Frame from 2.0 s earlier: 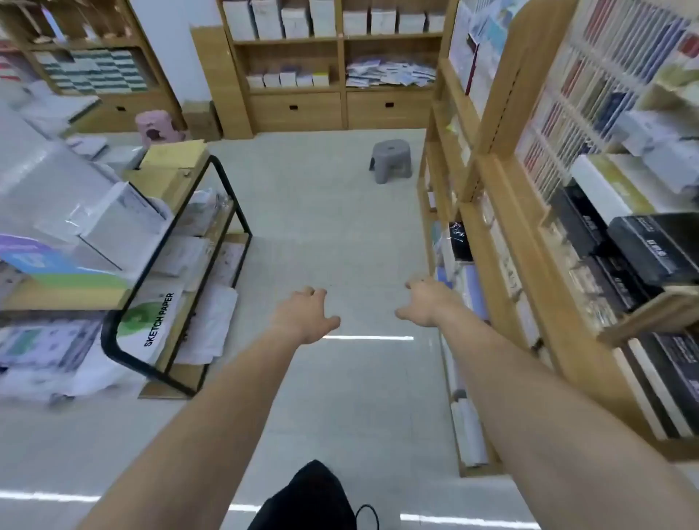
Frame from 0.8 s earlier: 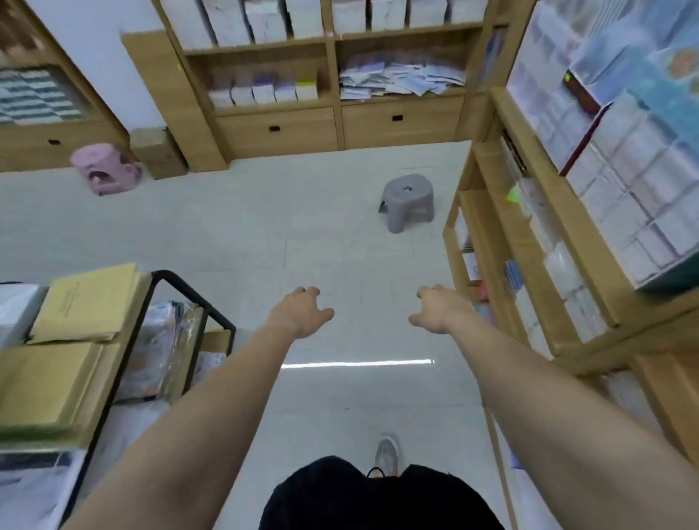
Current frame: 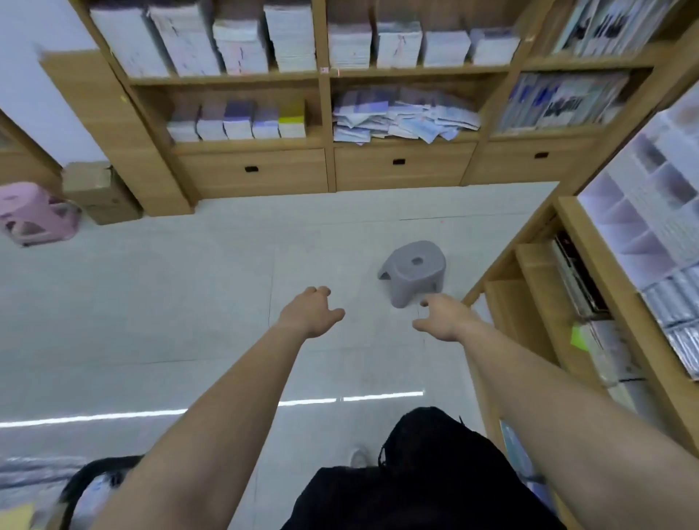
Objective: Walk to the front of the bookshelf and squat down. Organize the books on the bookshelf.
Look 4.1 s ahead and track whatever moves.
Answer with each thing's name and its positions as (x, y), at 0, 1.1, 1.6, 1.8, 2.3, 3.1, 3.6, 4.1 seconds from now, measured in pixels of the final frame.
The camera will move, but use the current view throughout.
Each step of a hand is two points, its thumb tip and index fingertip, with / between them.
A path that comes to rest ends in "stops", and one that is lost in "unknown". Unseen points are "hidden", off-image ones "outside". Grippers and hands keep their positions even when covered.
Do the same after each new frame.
left hand: (341, 309)/(325, 290) (358, 93)/(350, 94) (399, 63)/(393, 65) (409, 58)/(401, 60) (426, 54)/(415, 56) (417, 113)/(412, 110) (414, 141)/(410, 134) (408, 139)/(402, 128)
right hand: (416, 322)/(426, 303) (404, 107)/(413, 110) (432, 74)/(441, 77) (444, 69)/(449, 69) (455, 59)/(459, 63) (433, 118)/(435, 117) (431, 142)/(434, 136) (431, 133)/(434, 125)

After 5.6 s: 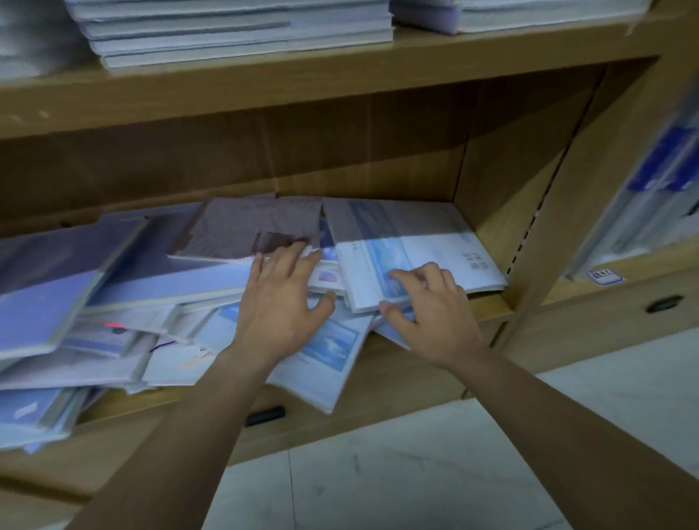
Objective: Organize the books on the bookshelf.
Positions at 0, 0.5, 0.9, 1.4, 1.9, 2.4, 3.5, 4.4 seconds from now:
white notebook with blue sky band: (406, 248) (406, 248) (408, 247) (411, 245) (405, 264) (395, 263) (429, 246) (427, 250)
left hand: (331, 292)/(314, 254) (342, 292)/(334, 252) (352, 228)/(327, 191) (358, 234)/(331, 188) (354, 241)/(327, 223) (342, 269)/(340, 236) (417, 309)/(398, 264) (72, 382)/(66, 343)
right hand: (384, 301)/(391, 272) (393, 296)/(407, 256) (409, 293)/(412, 258) (403, 290)/(410, 251) (402, 292)/(410, 254) (401, 273)/(409, 238) (425, 264)/(431, 237) (197, 349)/(210, 298)

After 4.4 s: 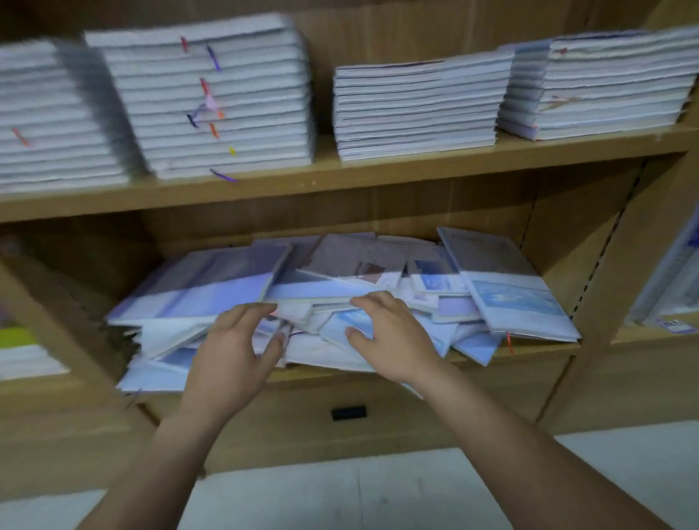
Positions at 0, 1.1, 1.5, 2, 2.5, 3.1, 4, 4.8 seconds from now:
purple cloud-cover notebook: (208, 282) (303, 271) (321, 282) (334, 288) (362, 290) (436, 274) (493, 277) (495, 270)
left hand: (281, 333)/(273, 311) (226, 341)/(213, 309) (272, 348)/(267, 323) (300, 336)/(288, 308) (307, 331)/(288, 306) (404, 345)/(398, 313) (503, 326)/(490, 302) (309, 338)/(304, 319)
right hand: (347, 326)/(351, 296) (340, 260)/(343, 263) (353, 275)/(389, 249) (351, 294)/(368, 267) (382, 312)/(401, 287) (503, 279)/(511, 271) (501, 307)/(509, 281) (412, 315)/(409, 301)

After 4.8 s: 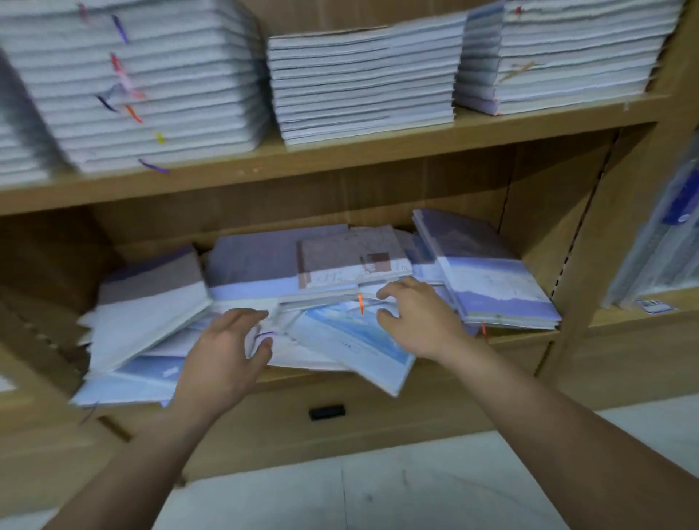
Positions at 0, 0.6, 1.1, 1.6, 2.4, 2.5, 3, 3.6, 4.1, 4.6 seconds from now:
white notebook with navy top edge: (147, 306) (170, 298) (206, 292) (242, 291) (445, 257) (462, 262) (463, 262) (491, 265) (479, 268) (482, 271)
left hand: (268, 339)/(265, 318) (144, 383)/(108, 343) (164, 383)/(137, 342) (190, 374)/(160, 321) (349, 341)/(344, 306) (383, 343)/(378, 303) (465, 322)/(447, 281) (415, 307)/(410, 279) (442, 304)/(431, 275) (468, 295)/(453, 283)
right hand: (380, 309)/(378, 294) (187, 290)/(209, 287) (207, 293)/(222, 279) (252, 300)/(266, 297) (502, 261)/(492, 253) (524, 267)/(514, 264) (498, 277)/(513, 270) (476, 293)/(495, 264) (486, 301)/(476, 281) (491, 306)/(521, 284)

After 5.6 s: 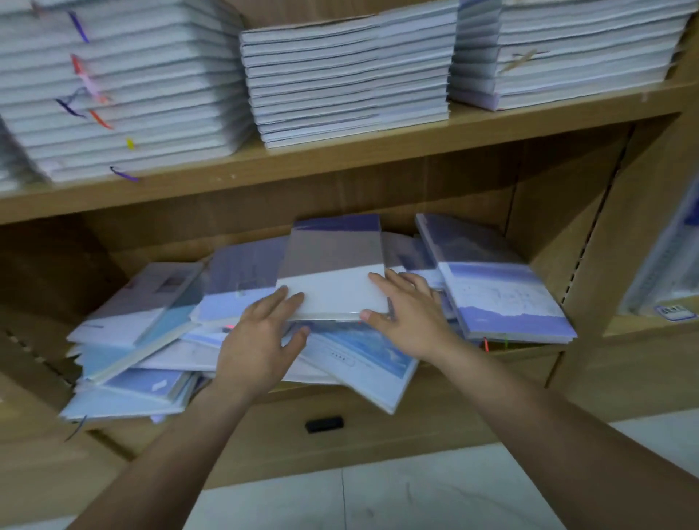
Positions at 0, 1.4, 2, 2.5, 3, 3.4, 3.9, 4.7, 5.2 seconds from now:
white notebook with navy top edge: (333, 268) (222, 284) (243, 281) stops
small notebook with brown sketch cover: hidden (320, 278) (355, 279) (362, 267) (377, 252) (356, 250) (357, 259) stops
small white notebook with two photos: (140, 303) (140, 303) (140, 303) (140, 303) (140, 303) (140, 303) (140, 303) (169, 302) (174, 311)
left hand: (306, 328)/(296, 298) (243, 331)/(234, 295) (260, 332)/(258, 302) (309, 328)/(304, 291) (307, 325)/(304, 294) (304, 325)/(303, 293) (235, 326)/(223, 301) (127, 355)/(107, 327) (128, 349)/(109, 333)
right hand: (361, 307)/(372, 267) (355, 276)/(356, 257) (397, 271)/(403, 265) (362, 277)/(377, 261) (374, 282)/(400, 266) (361, 286)/(368, 266) (319, 300)/(321, 279) (218, 327)/(217, 294) (225, 326)/(218, 295)

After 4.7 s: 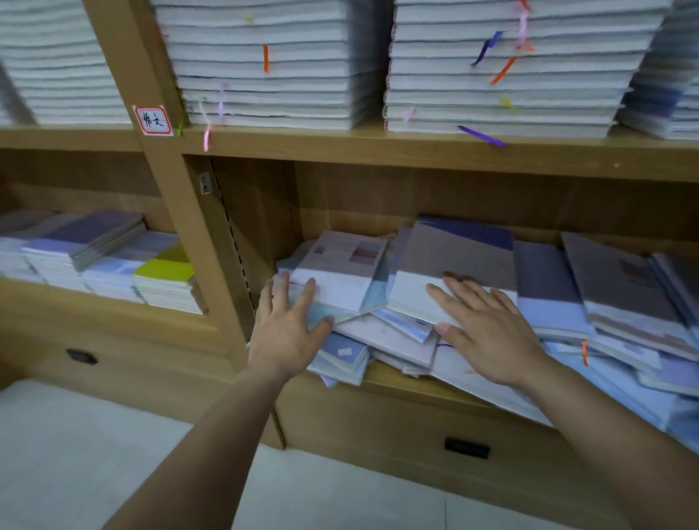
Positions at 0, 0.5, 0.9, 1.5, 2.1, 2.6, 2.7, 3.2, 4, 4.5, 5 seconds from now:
small white notebook with two photos: (341, 269) (349, 279) (345, 286) (331, 256) (608, 277) (625, 286) stops
plain light blue notebook: (344, 308) (344, 308) (344, 308) (344, 308) (344, 308) (344, 308) (344, 308) (344, 308) (337, 290) (338, 317) (357, 335)
left hand: (329, 313)/(311, 279) (334, 308)/(312, 286) (350, 317)/(299, 287) (301, 299)/(279, 279) (495, 340)/(474, 301) (495, 334)/(486, 310) (497, 334)/(488, 309) (449, 326)/(438, 292) (338, 337)/(318, 309) (316, 334)/(297, 307) (337, 342)/(307, 331)
right hand: (443, 319)/(430, 281) (441, 319)/(430, 282) (445, 320)/(430, 281) (432, 316)/(432, 276) (667, 318)/(671, 318) (673, 324)/(675, 313) (673, 328)/(674, 317) (613, 330)/(613, 308) (437, 349)/(436, 295) stops

